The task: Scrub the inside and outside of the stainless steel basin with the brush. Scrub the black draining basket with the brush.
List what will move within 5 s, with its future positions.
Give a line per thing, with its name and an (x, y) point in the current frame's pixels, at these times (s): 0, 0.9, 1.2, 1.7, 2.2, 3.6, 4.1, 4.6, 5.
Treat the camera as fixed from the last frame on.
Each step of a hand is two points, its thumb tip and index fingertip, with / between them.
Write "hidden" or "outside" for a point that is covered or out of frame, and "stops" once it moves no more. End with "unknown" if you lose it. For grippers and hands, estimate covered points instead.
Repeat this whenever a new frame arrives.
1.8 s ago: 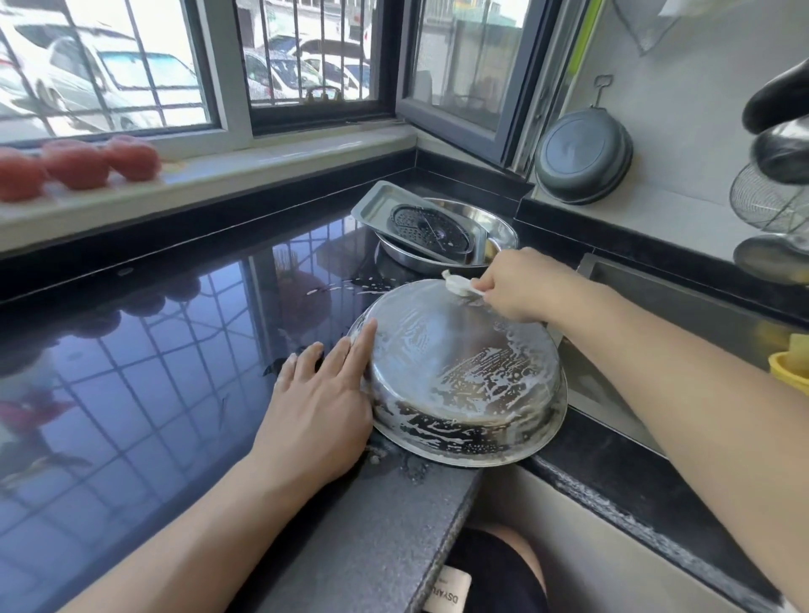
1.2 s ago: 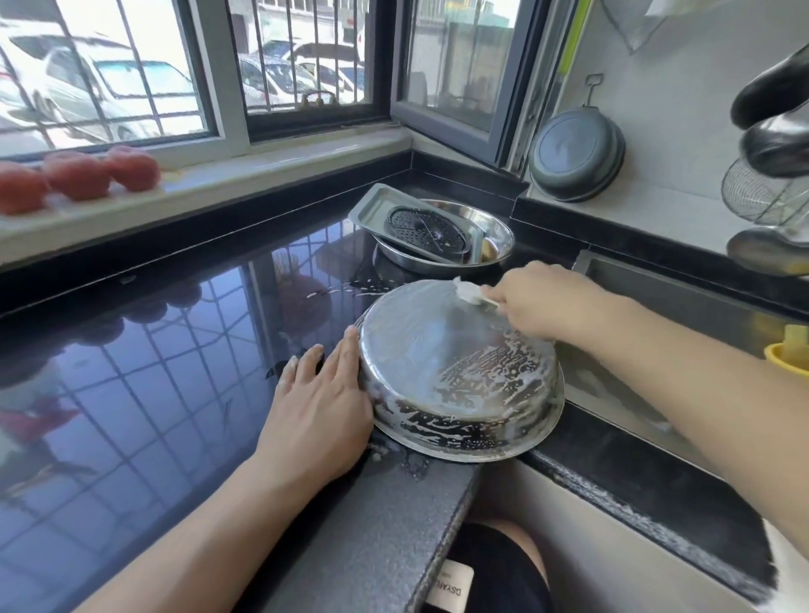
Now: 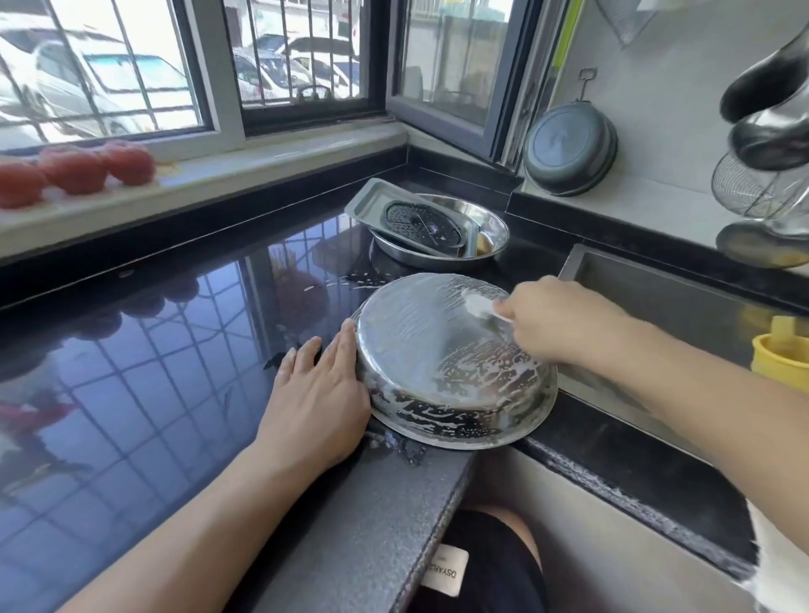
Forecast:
stainless steel basin: (450, 358) (449, 357) (443, 354) (441, 353) (441, 353) (561, 280) (696, 227) (687, 407) (655, 421)
small white brush: (484, 307) (498, 339) (415, 367) (393, 355) (393, 358) (689, 284) outside outside outside
left hand: (352, 368)/(345, 312) (350, 368)/(347, 312) (355, 369)/(345, 318) (350, 371)/(342, 320) (350, 375)/(343, 322) (468, 284)/(494, 244) (613, 162)/(617, 175) (623, 366)/(639, 369) (590, 397)/(573, 380)
right hand: (506, 316)/(485, 310) (537, 350)/(492, 332) (451, 371)/(414, 349) (414, 362)/(395, 355) (418, 364)/(395, 356) (681, 317)/(664, 326) outside outside (795, 385)/(793, 409)

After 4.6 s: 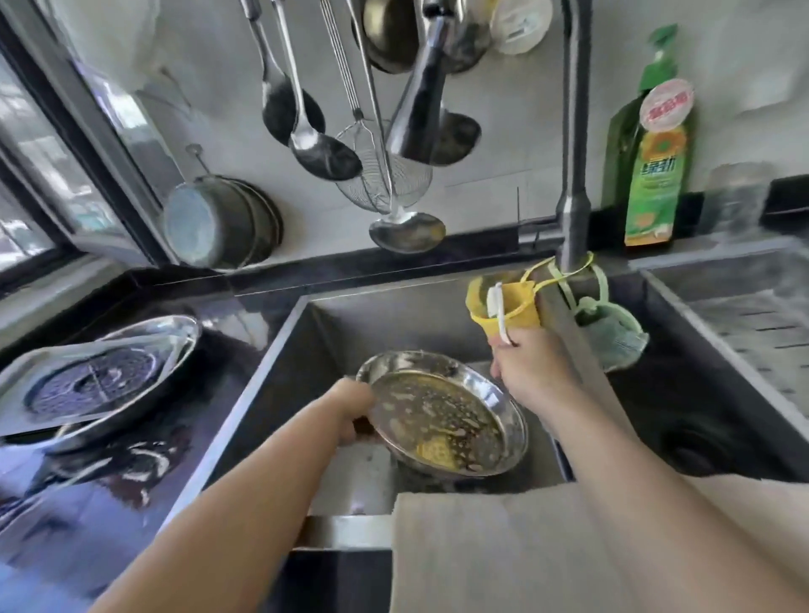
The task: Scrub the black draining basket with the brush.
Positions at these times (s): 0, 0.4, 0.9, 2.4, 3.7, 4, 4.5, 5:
stainless steel basin: (441, 415) (439, 435) (430, 452) stops
small white brush: (501, 316) (471, 338) (401, 363) (223, 354) (499, 205) (500, 208) (438, 316) (383, 326)
black perforated draining basket: (95, 383) (95, 383) (95, 383) (92, 357) (414, 369) (414, 373) (375, 383) (386, 347)
metal faucet lever: (522, 222) (522, 222) (522, 222) hidden (510, 210) (511, 211) (509, 226) (509, 226)
left hand: (366, 411)/(382, 405) (364, 455)/(354, 440) (355, 385)/(372, 381) (38, 350)/(43, 349) (378, 389)/(394, 371) (372, 388)/(391, 376) (338, 356)/(353, 359) (345, 347)/(364, 337)
right hand: (498, 338)/(494, 369) (473, 361)/(477, 390) (421, 383)/(429, 412) (250, 368)/(247, 391) (523, 229)/(534, 223) (509, 232)/(527, 235) (448, 330)/(442, 335) (417, 341)/(377, 302)

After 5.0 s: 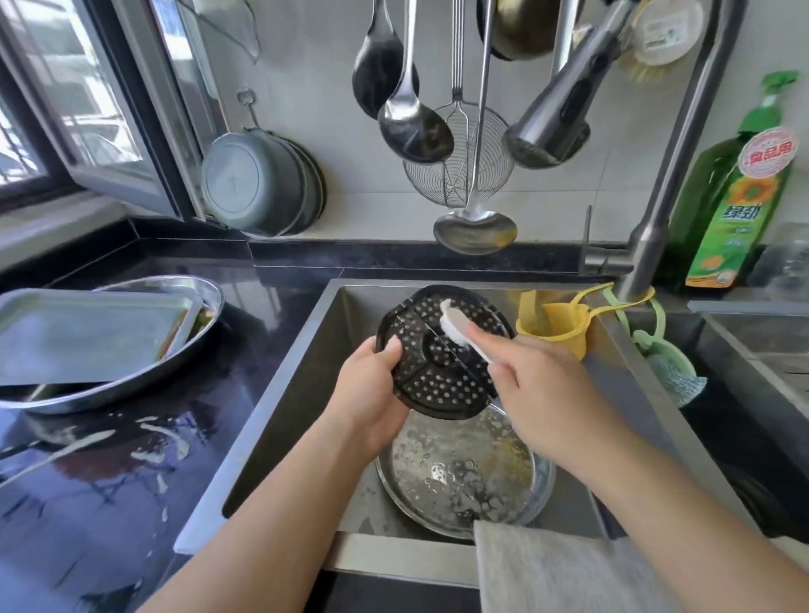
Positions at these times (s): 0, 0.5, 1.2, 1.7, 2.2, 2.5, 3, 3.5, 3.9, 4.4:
small white brush: (461, 330) (420, 349) (463, 327) (452, 330) (444, 348) (429, 357) (426, 353) (430, 349) (451, 323) (447, 334)
black perforated draining basket: (442, 351) (479, 362) (465, 376) (436, 356) (456, 371) (453, 370) (450, 360) (461, 380) (465, 393) (454, 385)
left hand: (397, 345)/(417, 336) (437, 378)/(456, 347) (428, 369)/(442, 343) (418, 375)/(422, 350) (427, 373)/(441, 357) (420, 371)/(437, 355) (429, 379)/(443, 347) (434, 375)/(449, 361) (438, 381)/(451, 370) (424, 376)/(438, 362)
right hand: (494, 353)/(462, 303) (457, 376)/(419, 335) (490, 347)/(460, 310) (481, 359)/(453, 308) (478, 370)/(445, 336) (468, 380)/(434, 343) (460, 381)/(431, 341) (462, 380)/(435, 338) (487, 355)/(463, 310) (483, 358)/(455, 322)

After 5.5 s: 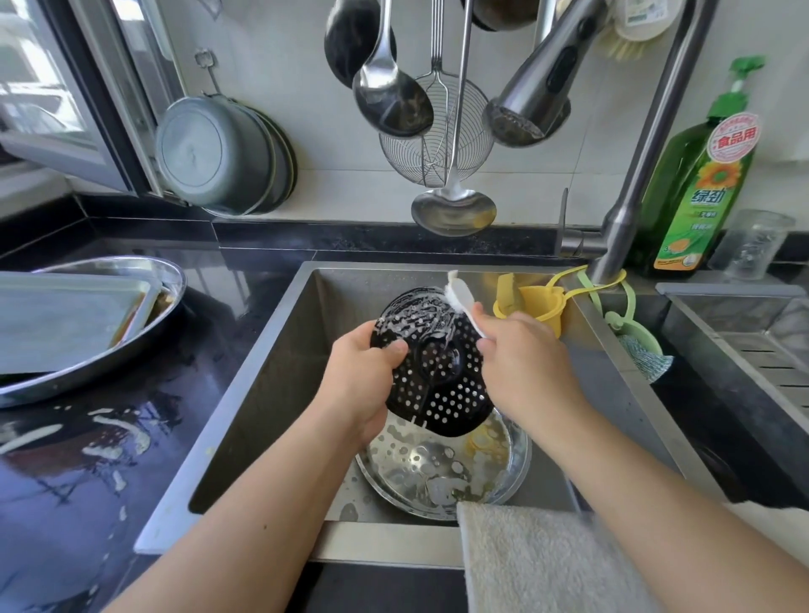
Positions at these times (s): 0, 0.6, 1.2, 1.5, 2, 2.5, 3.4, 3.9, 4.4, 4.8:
small white brush: (464, 302) (420, 328) (423, 312) (430, 294) (414, 323) (420, 304) (411, 320) (404, 328) (384, 344) (397, 346)
black perforated draining basket: (436, 361) (421, 337) (424, 323) (434, 313) (413, 324) (422, 306) (393, 284) (389, 287) (387, 281) (381, 280)
left hand: (400, 351)/(413, 332) (383, 340)/(397, 320) (385, 334)/(401, 317) (391, 334)/(407, 314) (372, 325)/(408, 305) (372, 306)/(407, 297) (350, 291)/(411, 289) (347, 296)/(412, 295) (364, 287)/(392, 290) (341, 289)/(396, 284)
right hand: (488, 332)/(475, 290) (443, 361)/(431, 314) (453, 373)/(440, 301) (449, 342)/(447, 287) (463, 352)/(426, 303) (457, 348)/(433, 294) (448, 350)/(418, 311) (435, 355)/(411, 315) (409, 376)/(381, 337) (429, 371)/(398, 335)

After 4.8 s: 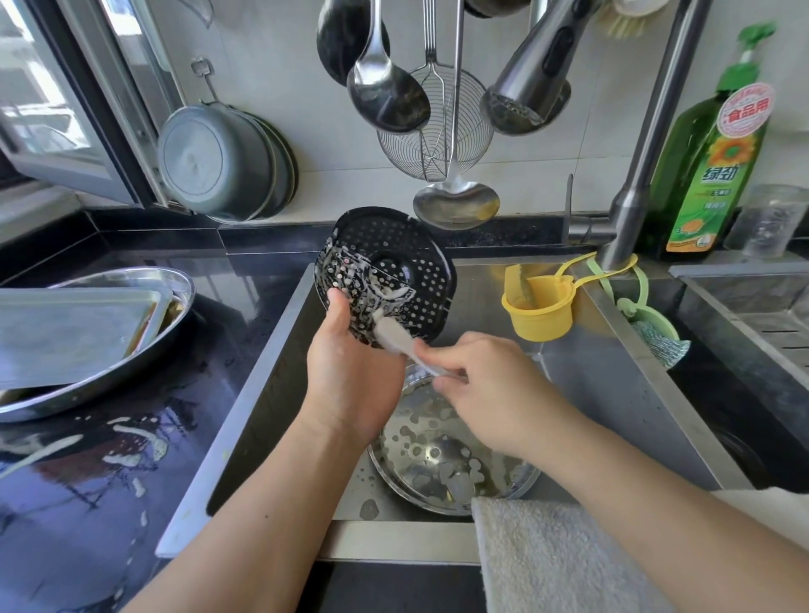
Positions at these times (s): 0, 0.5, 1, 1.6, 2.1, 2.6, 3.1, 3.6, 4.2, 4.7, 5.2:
small white brush: (404, 344) (389, 346) (419, 324) (420, 332) (428, 340) (434, 338) (441, 329) (452, 337) (428, 339) (443, 328) (446, 321)
left hand: (346, 289)/(401, 281) (347, 290)/(404, 281) (354, 292)/(413, 280) (347, 292)/(405, 278) (342, 289)/(405, 275) (337, 294)/(384, 281) (339, 298)/(385, 286) (325, 293)/(364, 279) (325, 297)/(353, 284) (328, 296)/(358, 280) (338, 294)/(377, 280)
right hand: (438, 367)/(405, 332) (425, 375)/(389, 339) (444, 352)/(420, 312) (451, 356)/(422, 321) (460, 360)/(431, 328) (465, 358)/(436, 324) (465, 354)/(438, 319) (461, 360)/(475, 379) (461, 363)/(458, 394) (469, 348)/(468, 382) (473, 348)/(472, 382)

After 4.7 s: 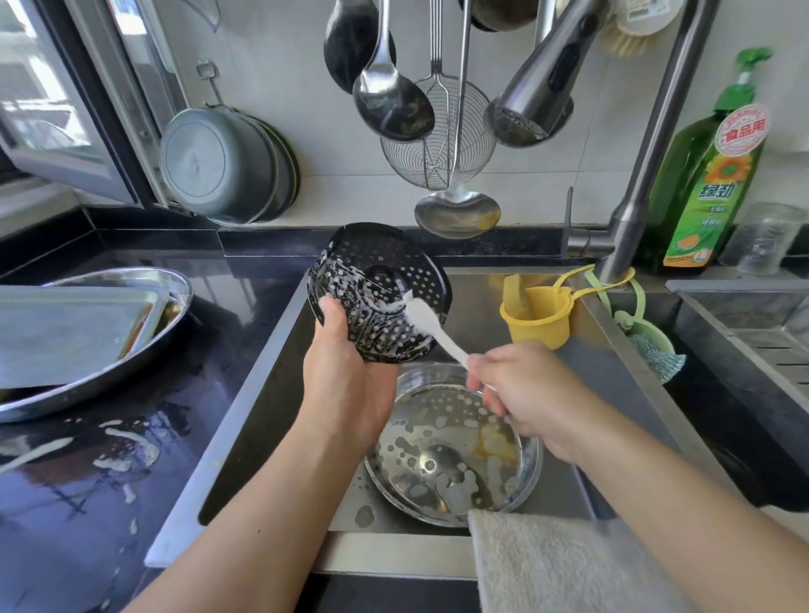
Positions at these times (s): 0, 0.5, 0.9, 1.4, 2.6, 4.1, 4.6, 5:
small white brush: (442, 336) (445, 330) (400, 361) (429, 345) (456, 318) (487, 284) (468, 288) (446, 316)
black perforated draining basket: (379, 292) (387, 294) (394, 296) (415, 314) (450, 348) (432, 334) (429, 330) (428, 339)
left hand: (328, 301)/(358, 286) (338, 300)/(376, 287) (344, 299)/(392, 293) (414, 333)/(420, 297) (411, 348)/(429, 339) (390, 328)/(400, 311) stops
right hand: (468, 357)/(467, 391) (472, 357)/(471, 391) (433, 380)/(441, 423) (461, 358)/(470, 401) (485, 329)/(490, 368) (502, 311)/(488, 347) (489, 318)/(483, 356) (475, 337)/(476, 375)

